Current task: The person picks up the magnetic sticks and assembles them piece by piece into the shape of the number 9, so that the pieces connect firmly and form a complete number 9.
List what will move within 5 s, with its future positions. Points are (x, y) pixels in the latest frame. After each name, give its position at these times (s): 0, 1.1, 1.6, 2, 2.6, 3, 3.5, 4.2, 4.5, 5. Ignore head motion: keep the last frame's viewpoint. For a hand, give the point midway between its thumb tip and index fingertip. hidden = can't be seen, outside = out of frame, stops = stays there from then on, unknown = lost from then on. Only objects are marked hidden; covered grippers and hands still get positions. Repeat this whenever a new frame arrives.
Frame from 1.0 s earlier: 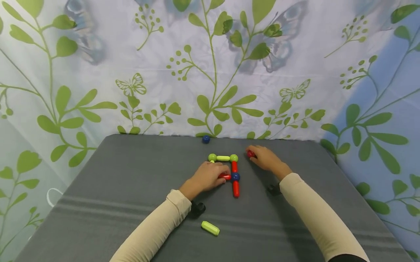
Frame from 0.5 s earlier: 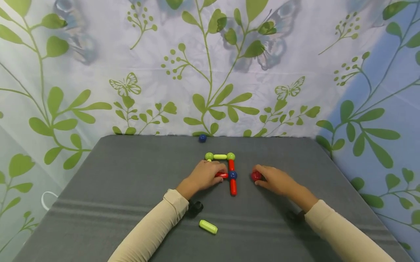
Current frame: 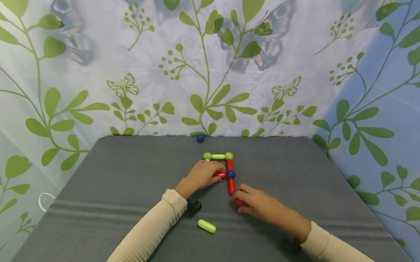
red magnetic ball: (240, 202) (233, 199) stops
lime green magnetic stick: (207, 226) (207, 226) (207, 226) (207, 226) (213, 205) (216, 199) stops
left hand: (226, 177) (225, 177) (225, 185) (213, 224) (216, 209) (218, 203) stops

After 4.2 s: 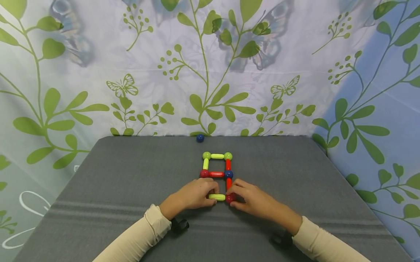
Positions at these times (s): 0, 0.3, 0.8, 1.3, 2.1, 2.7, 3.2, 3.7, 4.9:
red magnetic ball: (230, 198) (230, 198) (230, 197) (229, 198) (229, 198) (229, 195) (229, 190) stops
blue magnetic ball: (200, 138) (200, 138) (200, 138) (200, 138) (197, 141) (190, 162) (199, 184) (201, 186) (204, 186)
left hand: (218, 201) (218, 200) (218, 200) (202, 145) (203, 142) (197, 164) (205, 187) (207, 188) (210, 189)
right hand: (231, 203) (231, 203) (231, 203) (230, 202) (230, 202) (230, 198) (229, 193) stops

